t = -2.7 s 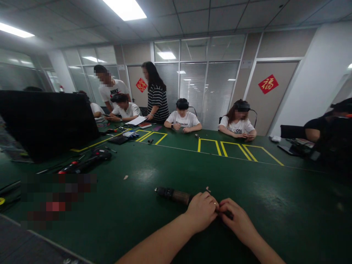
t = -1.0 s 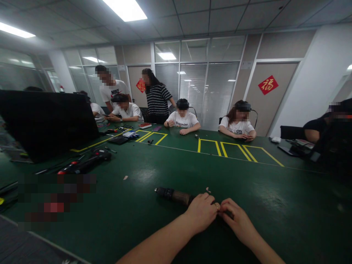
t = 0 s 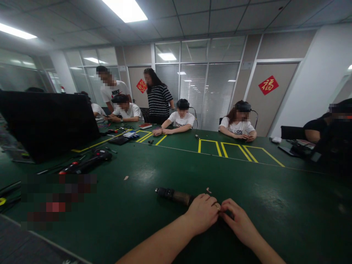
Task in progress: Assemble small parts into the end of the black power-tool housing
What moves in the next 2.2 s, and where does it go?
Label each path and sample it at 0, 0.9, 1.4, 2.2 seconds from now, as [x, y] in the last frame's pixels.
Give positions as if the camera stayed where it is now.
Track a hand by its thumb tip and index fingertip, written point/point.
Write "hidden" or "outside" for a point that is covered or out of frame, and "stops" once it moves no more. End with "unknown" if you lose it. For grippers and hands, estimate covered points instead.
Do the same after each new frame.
left hand: [219, 215]/[218, 210] [218, 213]/[217, 210] [217, 213]/[217, 210] [213, 204]/[218, 198]
right hand: [221, 212]/[221, 217] [222, 212]/[222, 215] [223, 212]/[222, 216] [216, 216]/[213, 202]

